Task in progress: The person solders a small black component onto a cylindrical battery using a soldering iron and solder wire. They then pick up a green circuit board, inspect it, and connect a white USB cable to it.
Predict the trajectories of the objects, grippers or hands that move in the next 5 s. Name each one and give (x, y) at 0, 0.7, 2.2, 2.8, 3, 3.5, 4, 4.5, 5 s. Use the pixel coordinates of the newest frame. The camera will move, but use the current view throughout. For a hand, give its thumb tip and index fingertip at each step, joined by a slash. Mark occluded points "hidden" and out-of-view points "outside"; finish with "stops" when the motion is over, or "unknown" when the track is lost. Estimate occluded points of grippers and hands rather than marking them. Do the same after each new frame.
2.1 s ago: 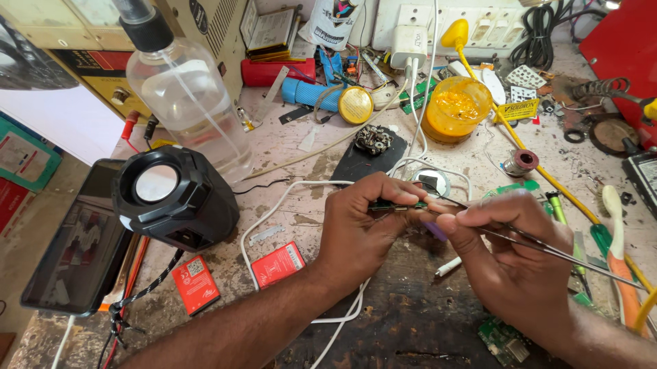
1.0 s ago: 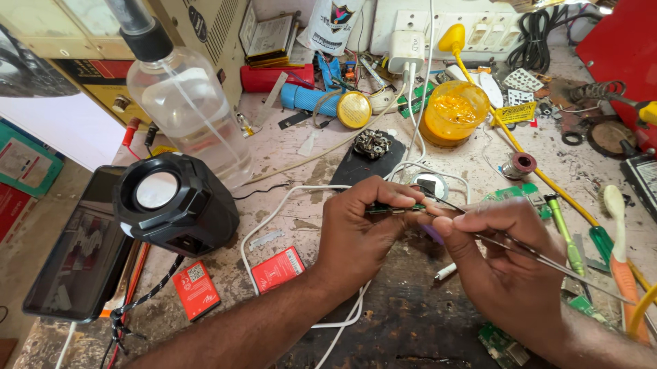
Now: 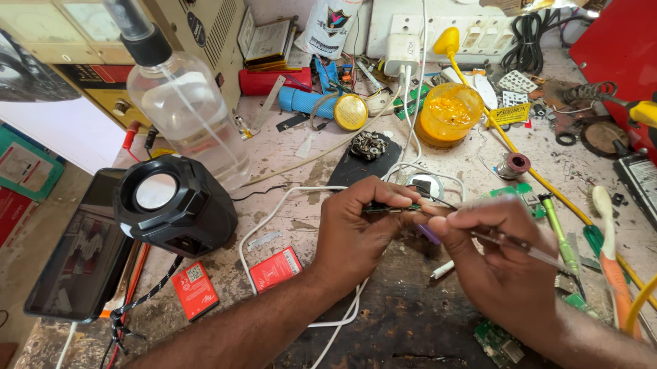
metal tweezers: (526, 247) (568, 158) hidden (557, 173) stops
green circuit board: (389, 209) (400, 209) (380, 208) (401, 210) (403, 210) (407, 206) (408, 204) (424, 204) (424, 205)
white USB cable: (459, 182) (459, 182) (459, 182) (468, 166) (471, 162) (475, 156) (470, 161) (477, 158) (481, 162)
purple cylindrical battery: (429, 234) (436, 231) (428, 231) (437, 233) (441, 233) (441, 233) (442, 235) (450, 230) (454, 226)
left hand: (412, 215)/(405, 205) (422, 221)/(420, 201) (415, 215)/(406, 211) (412, 228)/(417, 196) (415, 229)/(414, 176) (423, 226)/(419, 177) (423, 224)/(425, 184) (439, 245)/(422, 162) (446, 243)/(422, 170)
right hand: (443, 226)/(460, 220) (491, 200)/(487, 177) (507, 200)/(522, 185) (463, 224)/(450, 202) (455, 228)/(444, 208) (451, 231)/(439, 218) (447, 230)/(439, 211) (462, 220)/(456, 197) (465, 220)/(460, 195)

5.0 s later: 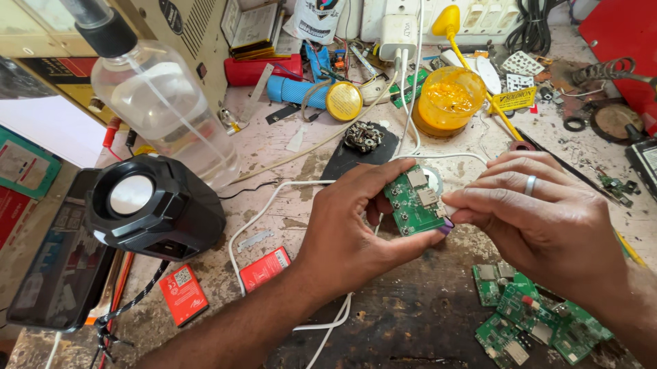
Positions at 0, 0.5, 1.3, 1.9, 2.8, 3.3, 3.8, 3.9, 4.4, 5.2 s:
green circuit board: (415, 202) (405, 201) (418, 186) (409, 197) (380, 178) (396, 200) (400, 200) (404, 200) (401, 200) (311, 167)
white USB cable: (475, 156) (473, 164) (453, 176) (488, 158) (469, 269) stops
purple cylindrical battery: (446, 228) (438, 220) (427, 210) (438, 221) (447, 214) stops
left hand: (438, 243)/(412, 164) (441, 229)/(415, 151) (405, 176)/(411, 180) (425, 242)/(413, 150) (388, 209)/(384, 140) (406, 239)/(408, 159) (405, 236)/(399, 163) (416, 228)/(409, 159) (415, 243)/(409, 172) (322, 190)/(309, 117)
right hand: (459, 218)/(453, 192) (446, 220)/(441, 197) (461, 172)/(460, 169) (448, 224)/(438, 196) (429, 235)/(436, 168) (411, 205)/(406, 186) (417, 196)/(415, 187) (419, 197)/(417, 183) (421, 205)/(422, 195) (445, 187)/(438, 185)

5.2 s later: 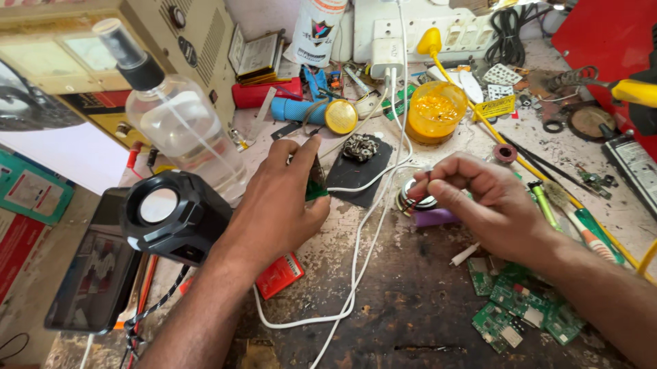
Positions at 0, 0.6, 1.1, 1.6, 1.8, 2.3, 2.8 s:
green circuit board: (513, 192) (513, 192) (502, 203) (481, 152) (442, 178) (403, 209) (397, 202)
left hand: (324, 198)/(309, 133) (394, 229)/(385, 168) (430, 230)/(410, 175) (396, 190)/(395, 159) (383, 185)/(398, 163) (365, 174)/(405, 173) (374, 190)/(396, 160)
right hand: (435, 189)/(429, 188) (493, 160)/(479, 151) (499, 243)/(503, 189) (521, 154)/(507, 143) (488, 179)/(476, 172) (448, 196)/(439, 181) (450, 202)/(440, 196)

